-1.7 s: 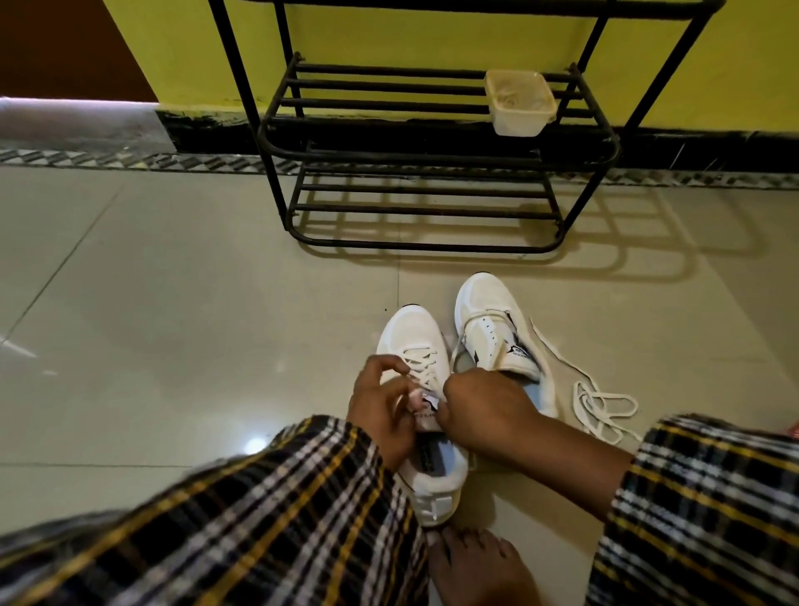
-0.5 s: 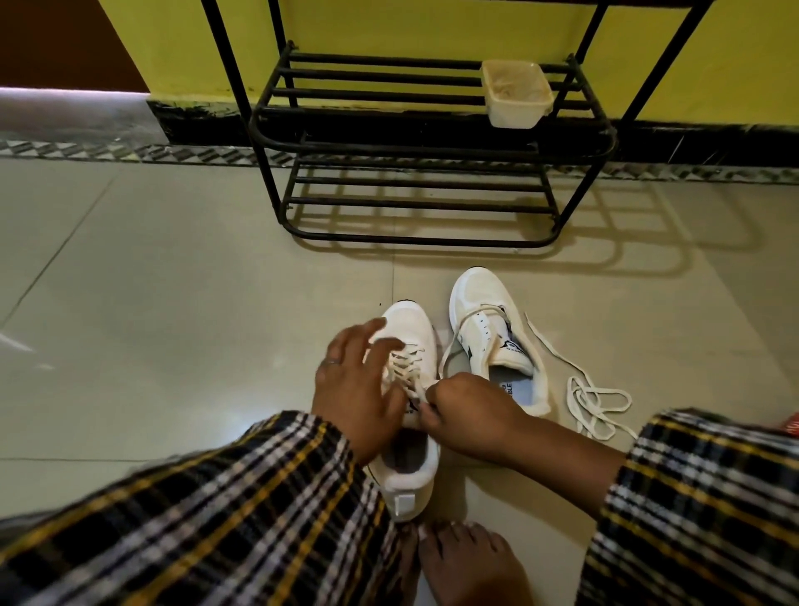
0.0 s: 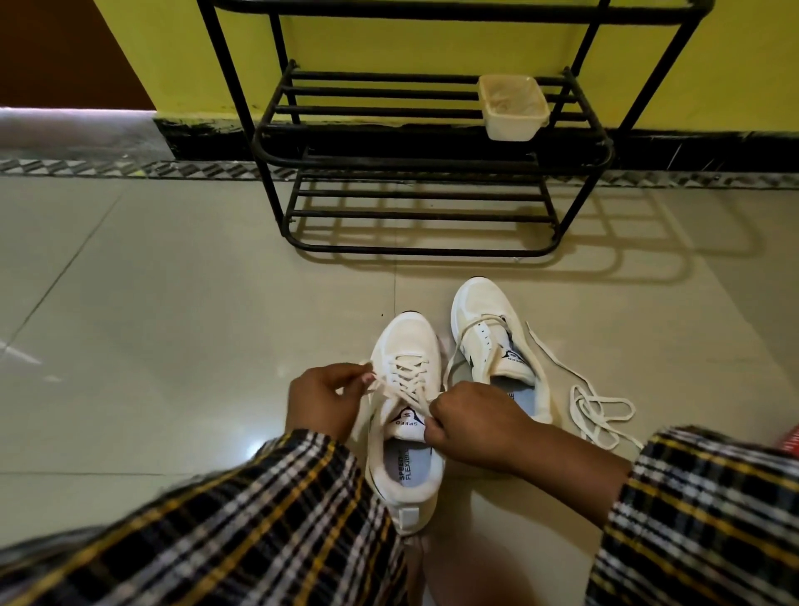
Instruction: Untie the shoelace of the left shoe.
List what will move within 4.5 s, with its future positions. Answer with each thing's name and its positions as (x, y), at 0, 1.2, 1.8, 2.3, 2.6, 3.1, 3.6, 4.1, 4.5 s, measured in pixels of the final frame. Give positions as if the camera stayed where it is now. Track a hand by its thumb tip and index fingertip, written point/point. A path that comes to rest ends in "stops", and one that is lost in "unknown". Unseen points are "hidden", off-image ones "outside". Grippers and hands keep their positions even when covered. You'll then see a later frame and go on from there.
white shoelace: (403, 385) (410, 380) (415, 381) (416, 379) (396, 382) (417, 380) (387, 377) (411, 381) (417, 379)
left hand: (368, 374)/(371, 365) (382, 389)/(400, 376) (398, 408)/(416, 372) (417, 392)/(410, 383) (349, 364)/(353, 377) (408, 387)/(411, 373) (321, 339)/(340, 349) (418, 386)/(399, 355) (406, 393)/(412, 371)
right hand: (419, 412)/(454, 423) (431, 405)/(453, 428) (426, 416)/(440, 428) (416, 411)/(437, 416) (418, 412)/(434, 411) (417, 412)/(440, 421) stops

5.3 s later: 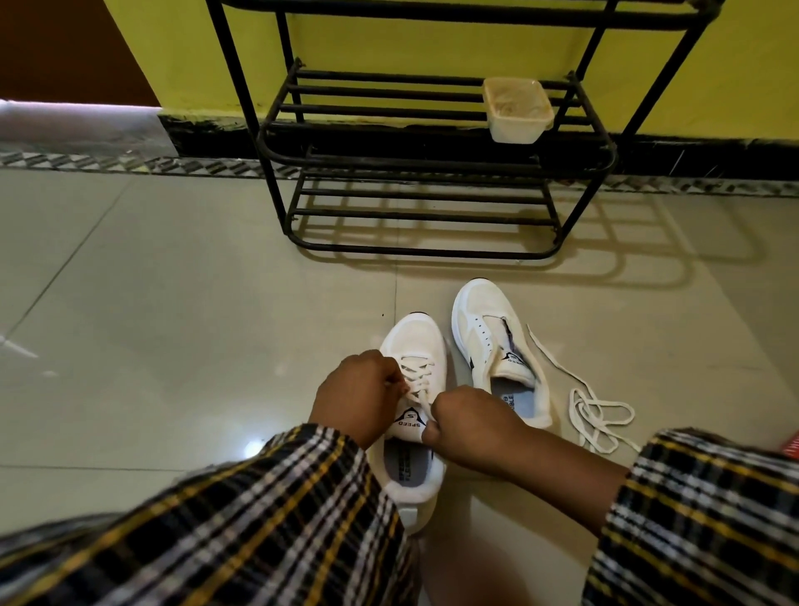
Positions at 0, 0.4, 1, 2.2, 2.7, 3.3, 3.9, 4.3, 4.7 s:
white shoelace: (413, 379) (388, 384) (385, 390) (395, 386) (408, 382) (404, 386) (385, 384) (410, 379) (381, 382)
left hand: (403, 371)/(400, 372) (304, 344)/(312, 350) (305, 386)/(300, 387) (352, 386)/(345, 380) (382, 393)/(387, 391) (391, 393)/(393, 389) (391, 398)/(397, 398) (391, 399)/(395, 390) (395, 398)/(399, 397)
right hand: (418, 414)/(437, 413) (417, 411)/(435, 408) (415, 414)/(434, 411) (422, 419)/(454, 433) (430, 423)/(455, 439) (401, 407)/(410, 398) (412, 408)/(411, 398) (458, 308)/(465, 302) (405, 388)/(397, 379)

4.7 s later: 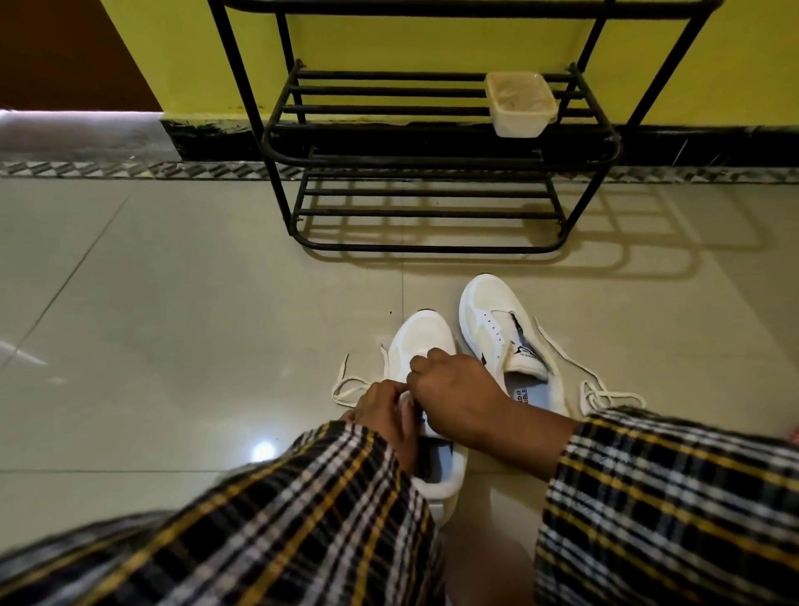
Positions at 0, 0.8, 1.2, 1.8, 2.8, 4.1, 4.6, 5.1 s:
white shoelace: (393, 379) (402, 375) (440, 373) (403, 379) (430, 368) (435, 371) (436, 370) (396, 375)
left hand: (409, 393)/(411, 393) (402, 394)/(406, 395) (414, 400)/(419, 385) (412, 397)/(419, 381) (412, 421)/(428, 376) (412, 359)/(420, 353) (437, 376)/(438, 370) (317, 350)/(324, 341)
right hand: (418, 383)/(409, 375) (414, 400)/(414, 385) (520, 295)/(517, 284) (413, 401)/(422, 394) (456, 393)/(455, 384) (450, 395)/(447, 387) (463, 408)/(453, 401) (455, 395)/(446, 391)

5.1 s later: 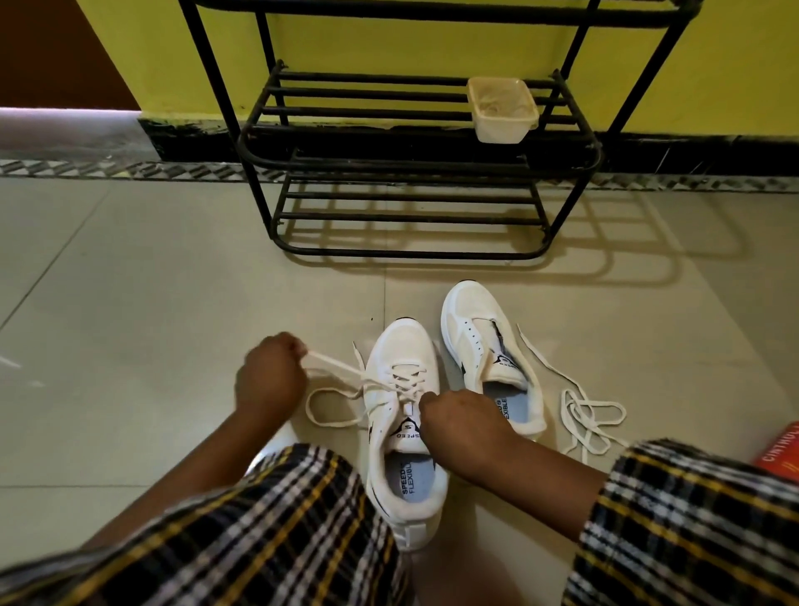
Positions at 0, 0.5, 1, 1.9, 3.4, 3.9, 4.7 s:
white shoelace: (375, 385) (410, 385) (379, 390) (382, 389) (384, 391) (410, 381) (407, 381)
left hand: (292, 359)/(300, 350) (410, 388)/(412, 382) (341, 359)/(325, 347) (383, 411)/(390, 392) (386, 408)/(387, 397) stops
right hand: (432, 406)/(423, 402) (431, 409)/(422, 401) (433, 410)/(421, 403) (397, 404)/(400, 397) (392, 390)/(394, 373) (475, 323)/(478, 319) (423, 365)/(424, 367)

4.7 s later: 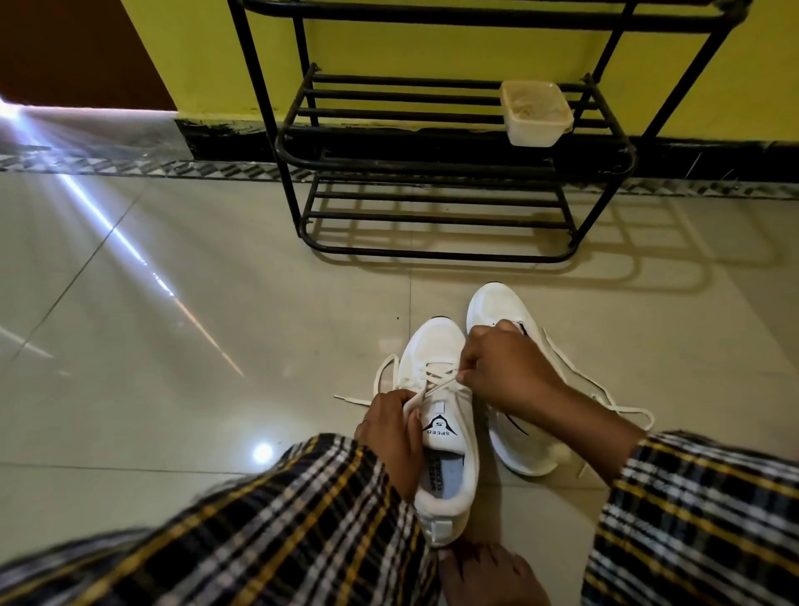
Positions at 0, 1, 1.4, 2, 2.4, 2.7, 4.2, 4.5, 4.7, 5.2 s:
white shoelace: (437, 380) (443, 375) (450, 375) (449, 375) (406, 375) (444, 378) (410, 372) (388, 372) (428, 378) (418, 380)
left hand: (420, 407)/(417, 396) (438, 398)/(452, 370) (440, 377)/(444, 380) (439, 371)/(440, 365) (368, 334)/(366, 326) (431, 378)/(430, 362) (370, 332)/(378, 339) (318, 317)/(330, 323) (419, 376)/(372, 350) (401, 396)/(419, 392)
right hand: (453, 364)/(454, 366) (453, 398)/(459, 399) (449, 405)/(475, 421) (443, 404)/(470, 425) (438, 401)/(468, 421) (439, 397)/(455, 418) (434, 398)/(444, 400) (446, 399)/(454, 408) (446, 399)/(457, 416) (448, 398)/(455, 394)

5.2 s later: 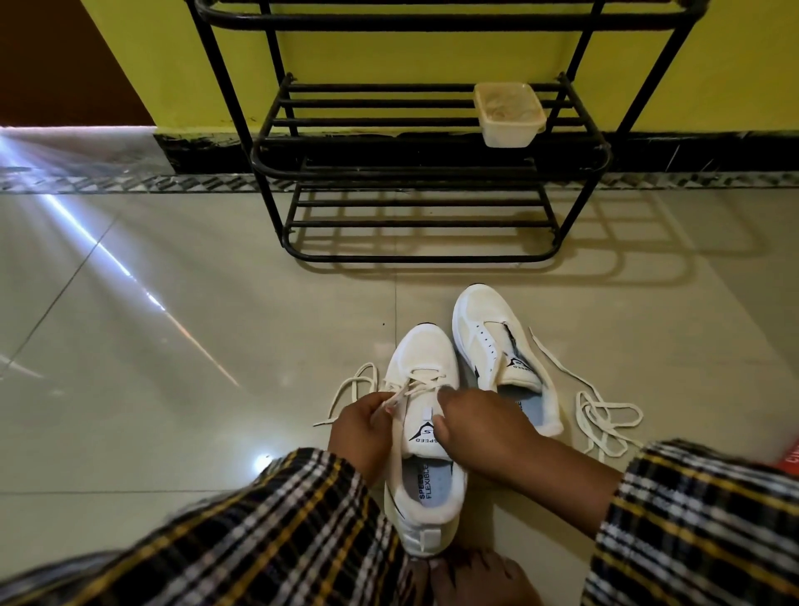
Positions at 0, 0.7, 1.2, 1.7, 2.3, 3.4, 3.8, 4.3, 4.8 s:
white shoelace: (402, 386) (402, 381) (389, 387) (399, 387) (432, 374) (441, 378) stops
left hand: (385, 403)/(404, 399) (394, 401)/(401, 398) (396, 403)/(403, 403) (395, 408)/(400, 408) (392, 406)/(397, 403) (394, 405)/(400, 400) (414, 398)/(415, 369) (395, 343)/(396, 343) (422, 367)/(424, 363)
right hand: (431, 404)/(439, 398) (423, 368)/(432, 360) (442, 406)/(432, 393) (418, 382)/(418, 370) (537, 284)/(532, 280) (511, 319)/(521, 318) (428, 406)/(440, 408) (439, 400)/(458, 416) (430, 408)/(450, 421)

